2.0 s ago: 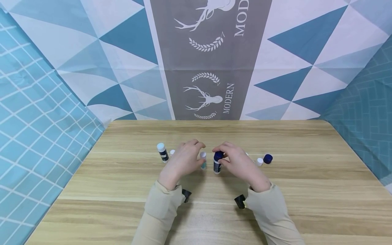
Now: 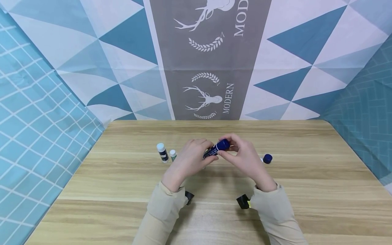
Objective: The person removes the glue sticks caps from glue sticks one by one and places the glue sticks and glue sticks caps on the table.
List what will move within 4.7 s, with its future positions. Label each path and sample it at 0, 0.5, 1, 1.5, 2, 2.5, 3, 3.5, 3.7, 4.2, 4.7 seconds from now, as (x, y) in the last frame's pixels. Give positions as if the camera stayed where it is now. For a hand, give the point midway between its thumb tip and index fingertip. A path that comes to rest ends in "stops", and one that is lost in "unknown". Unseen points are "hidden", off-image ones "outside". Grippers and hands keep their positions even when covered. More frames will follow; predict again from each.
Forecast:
dark blue glue stick: (211, 152) (210, 151) (209, 150) (208, 146) (205, 142) (202, 141) (195, 140) (193, 144) (193, 146) (194, 157) (194, 161)
dark blue glue stick cap: (224, 144) (224, 144) (226, 143) (228, 141) (231, 140) (231, 141) (230, 143) (230, 145) (229, 148) (230, 154) (235, 160)
left hand: (213, 155) (212, 154) (210, 154) (207, 150) (205, 143) (203, 140) (193, 141) (190, 145) (191, 145) (190, 154) (189, 156)
right hand: (215, 147) (216, 147) (218, 145) (221, 144) (223, 142) (224, 143) (223, 143) (223, 147) (222, 149) (224, 155) (230, 162)

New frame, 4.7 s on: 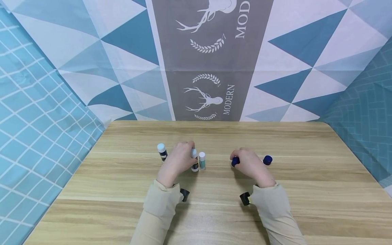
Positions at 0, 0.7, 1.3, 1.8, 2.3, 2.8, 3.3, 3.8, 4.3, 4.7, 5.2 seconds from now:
teal glue stick: (202, 164) (202, 164) (202, 164) (202, 164) (202, 164) (202, 164) (202, 163) (202, 165) (201, 165) (205, 161) (206, 151)
white glue stick cap: (202, 155) (202, 155) (202, 155) (202, 155) (202, 155) (202, 155) (202, 156) (204, 158) (206, 161) (209, 156) (214, 149)
left hand: (190, 157) (190, 156) (189, 156) (189, 156) (190, 154) (193, 153) (194, 155) (194, 156) (195, 156) (199, 156) (204, 152)
right hand: (231, 163) (235, 164) (235, 166) (236, 167) (227, 159) (205, 160) (199, 159) (201, 160) (201, 163) (204, 158) (209, 149)

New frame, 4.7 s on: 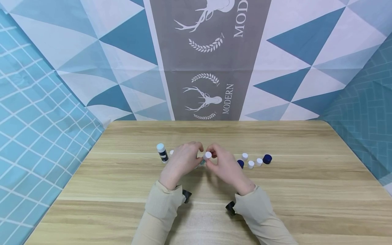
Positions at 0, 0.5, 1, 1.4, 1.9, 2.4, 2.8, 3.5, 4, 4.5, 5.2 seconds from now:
teal glue stick: (204, 161) (205, 150) (208, 143) (209, 143) (209, 143) (210, 143) (208, 141) (206, 149) (205, 158) (204, 163) (202, 163)
white glue stick cap: (208, 155) (213, 148) (218, 142) (220, 142) (221, 142) (223, 141) (227, 140) (229, 149) (227, 160) (228, 165) (228, 166)
left hand: (198, 156) (203, 152) (206, 144) (208, 144) (209, 143) (209, 143) (205, 142) (203, 149) (202, 157) (199, 160) (197, 159)
right hand: (203, 158) (209, 149) (213, 141) (214, 141) (215, 142) (217, 141) (221, 139) (223, 149) (223, 161) (225, 166) (224, 167)

